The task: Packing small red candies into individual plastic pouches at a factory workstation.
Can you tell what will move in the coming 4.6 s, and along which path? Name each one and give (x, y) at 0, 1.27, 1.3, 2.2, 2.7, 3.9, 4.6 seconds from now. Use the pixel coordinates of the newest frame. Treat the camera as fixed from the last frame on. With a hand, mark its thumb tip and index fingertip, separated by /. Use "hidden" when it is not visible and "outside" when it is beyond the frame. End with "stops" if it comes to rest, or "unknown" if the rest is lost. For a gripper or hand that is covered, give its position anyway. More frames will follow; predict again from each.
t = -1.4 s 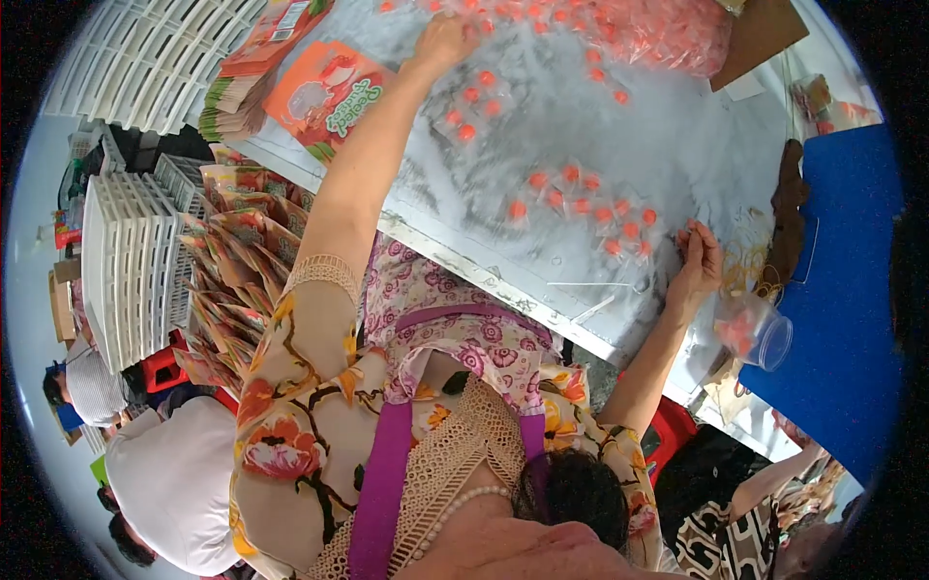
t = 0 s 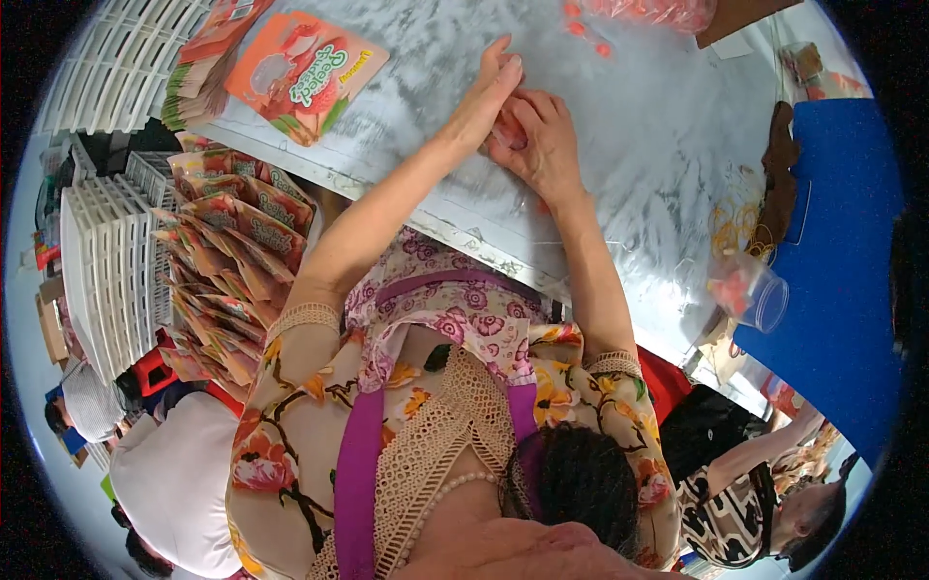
orange printed candy pouch: (305, 75) (331, 66) (328, 67) (333, 68) (320, 70) (334, 54) (330, 62)
handful of wrapped red candies: (509, 126) (524, 111) (518, 113) (423, 122) (418, 123) (432, 109) (421, 80)
left hand: (514, 64)/(505, 40) (369, 110)/(360, 119) (373, 108)/(363, 118) (373, 112)/(385, 98) (369, 103)/(387, 84) (362, 76)/(371, 61) (380, 68)/(384, 61)
right hand: (484, 152)/(503, 104) (501, 112)/(502, 92) (492, 113)/(492, 94) (410, 126)/(409, 120) (404, 127)/(399, 110) (418, 126)/(403, 95) (406, 80)/(408, 66)

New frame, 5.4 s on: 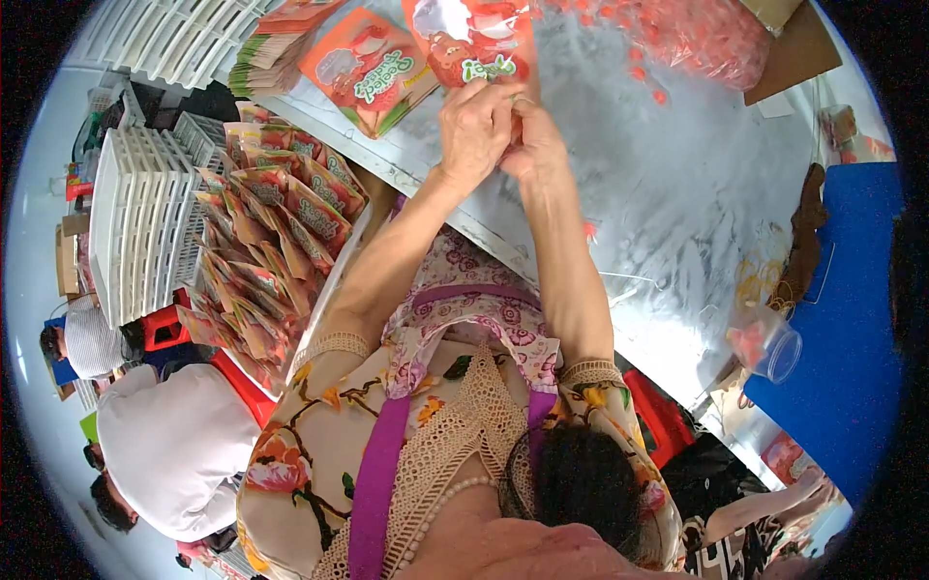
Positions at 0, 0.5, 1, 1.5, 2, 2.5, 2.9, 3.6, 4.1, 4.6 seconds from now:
orange printed candy pouch: (472, 39) (447, 35) (455, 47) (455, 37) (477, 52) (497, 57) (507, 49) (471, 56) (437, 40) (366, 45)
handful of wrapped red candies: (517, 130) (508, 112) (511, 108) (523, 87) (530, 99) (522, 50) (521, 35) hidden hidden hidden
left hand: (505, 99)/(518, 90) (490, 81)/(504, 67) (483, 75)/(491, 61) (498, 69)/(508, 59) (495, 58)/(506, 49) (476, 33)/(487, 24) (486, 29)/(500, 21) (471, 16)/(488, 3) outside (323, 16)/outside
right hand: (506, 101)/(496, 86) (508, 92)/(504, 76) (529, 82)/(506, 63) (504, 83)/(502, 68) (516, 66)/(502, 53) (524, 49)/(531, 28) outside outside outside (448, 37)/(435, 18)

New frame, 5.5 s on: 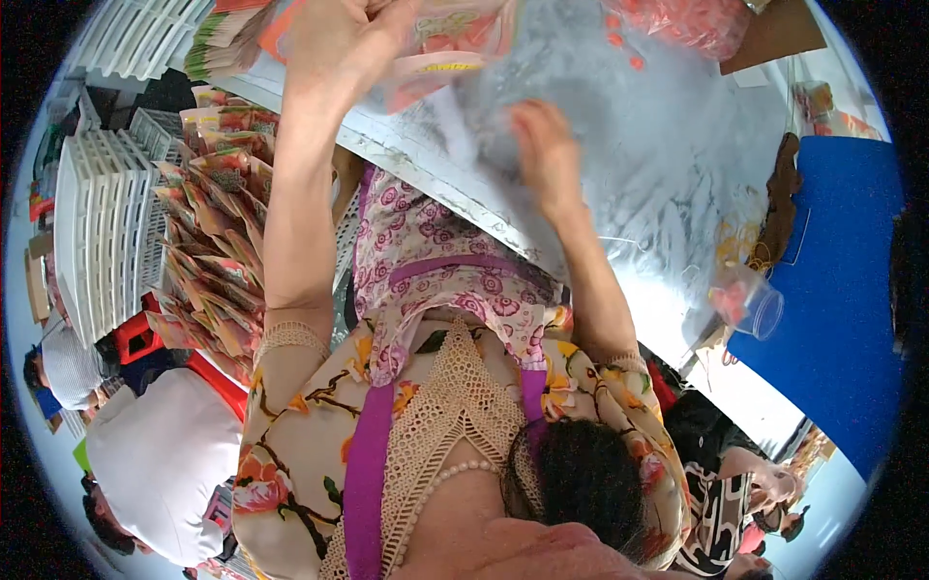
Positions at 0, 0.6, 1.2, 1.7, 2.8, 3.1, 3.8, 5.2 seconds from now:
orange printed candy pouch: (447, 46) (510, 57) (525, 39) (480, 31) (487, 87) (457, 96) (400, 128) (154, 183)
few loose wrapped red candies: (525, 130) (634, 118) (552, 33) hidden hidden hidden hidden hidden
left hand: (424, 6)/outside (470, 25)/(490, 10) (488, 5)/outside outside (448, 86)/(447, 54) (441, 75)/(435, 60) (380, 97)/(375, 75) (180, 232)/(177, 228)
right hand: (510, 139)/(506, 121) (657, 71)/(642, 70) outside (567, 43)/(587, 15) (552, 74)/(552, 86) (542, 82)/(541, 70) (432, 74)/(461, 69) (141, 154)/(146, 148)

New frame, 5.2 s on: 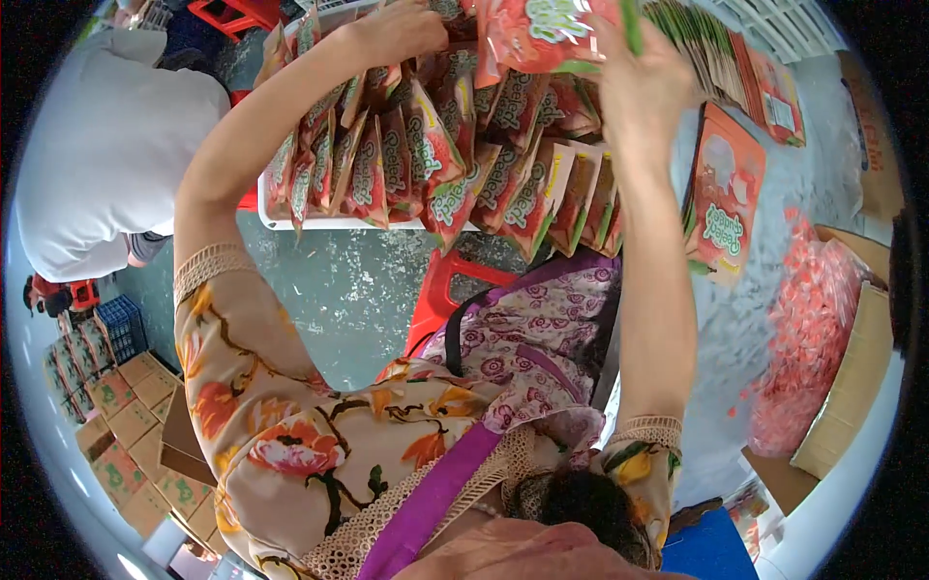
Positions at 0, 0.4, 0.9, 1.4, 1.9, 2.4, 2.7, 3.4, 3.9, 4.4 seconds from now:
orange printed candy pouch: (544, 32) (460, 47) hidden hidden hidden hidden hidden hidden hidden hidden
handful of wrapped red candies: hidden hidden hidden (782, 345) (728, 431) (719, 430) (718, 422) (673, 490) stops
left hand: (429, 45)/(429, 37) (420, 42)/(433, 35) (463, 54)/(499, 35) (598, 146)/(627, 133) (668, 354)/(691, 356) (675, 362)/(697, 365) (671, 364)/(694, 367) (632, 419)/(650, 418) (651, 381)/(666, 385) (693, 373)/(709, 382)
right hand: (597, 11)/(592, 6) (463, 52)/(471, 52) (743, 308)/(749, 298) (768, 319)/(784, 322) (721, 423)/(719, 403) (697, 412)/(717, 407) (682, 395)/(703, 391) (669, 487)/(678, 476) stops

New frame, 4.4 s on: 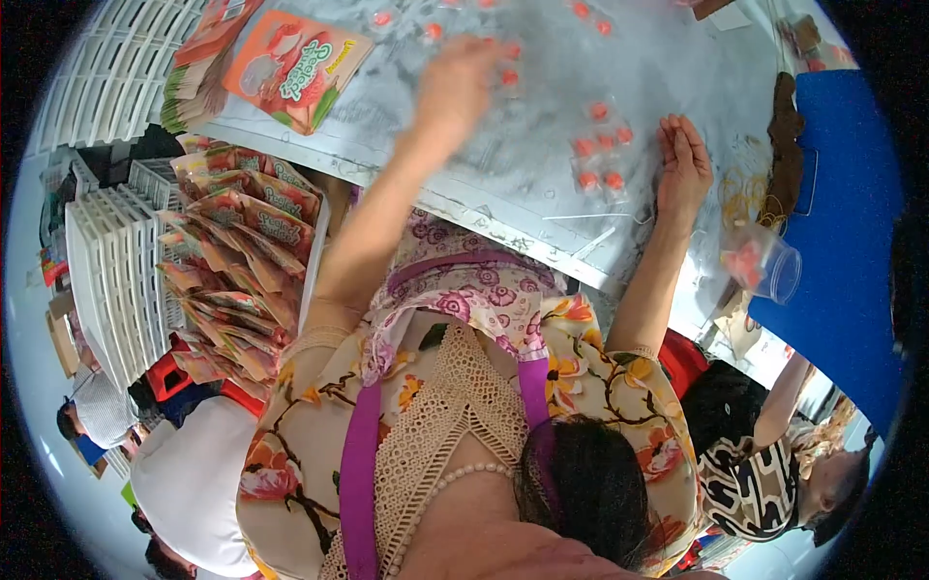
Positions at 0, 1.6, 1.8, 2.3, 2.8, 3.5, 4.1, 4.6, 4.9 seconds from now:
handful of wrapped red candies: (599, 148) (599, 148) (599, 148) (599, 148) (582, 135) (545, 117) (503, 119) (519, 100) (499, 84)
left hand: (489, 78)/(507, 56) outside outside (489, 21)/outside (535, 97)/(540, 77) (531, 69)/(521, 48) (454, 49)/(452, 32) (324, 100)/(322, 89) (329, 84)/(328, 102)
right hand: (681, 132)/(678, 117) (680, 140)/(677, 125) (677, 134)/(674, 117) (678, 136)/(674, 121) (559, 198)/(616, 114) (507, 149)/(519, 93) (498, 135)/(494, 107) (522, 111)/(523, 87) (513, 92)/(517, 73)

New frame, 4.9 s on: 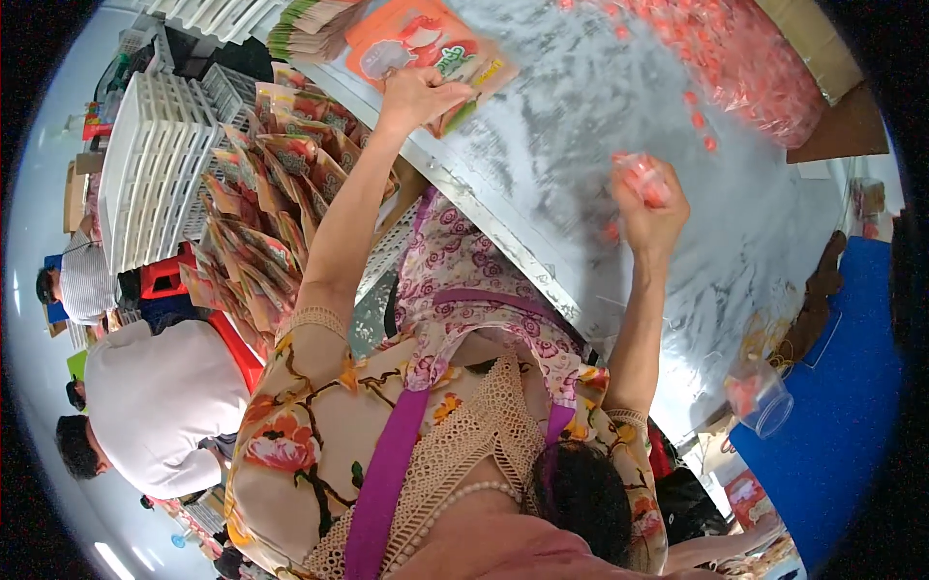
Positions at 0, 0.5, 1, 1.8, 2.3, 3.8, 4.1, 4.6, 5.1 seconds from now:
orange printed candy pouch: (430, 55) (429, 52) (437, 60) (466, 53) (476, 54) (489, 66) (498, 70) (534, 63) (566, 60)
handful of wrapped red candies: (640, 180) (519, 138) (493, 127) (530, 112) (559, 109) (544, 139) (553, 148) (578, 149) (591, 104)
left hand: (456, 84)/(447, 100) (473, 104)/(466, 99) (478, 91)/(481, 90) (474, 68)/(480, 60) (510, 78)/(515, 70) (529, 108)/(561, 101) (532, 118)/(565, 112) (573, 125)/(607, 126) (580, 94)/(609, 78)
right hand: (621, 174)/(631, 159) (515, 147)/(511, 124) (494, 131)/(491, 113) (510, 127)/(510, 108) (534, 106)/(535, 103) (558, 105)/(550, 96) (573, 107)/(547, 104) (589, 112)/(582, 88) (607, 109)/(603, 88)

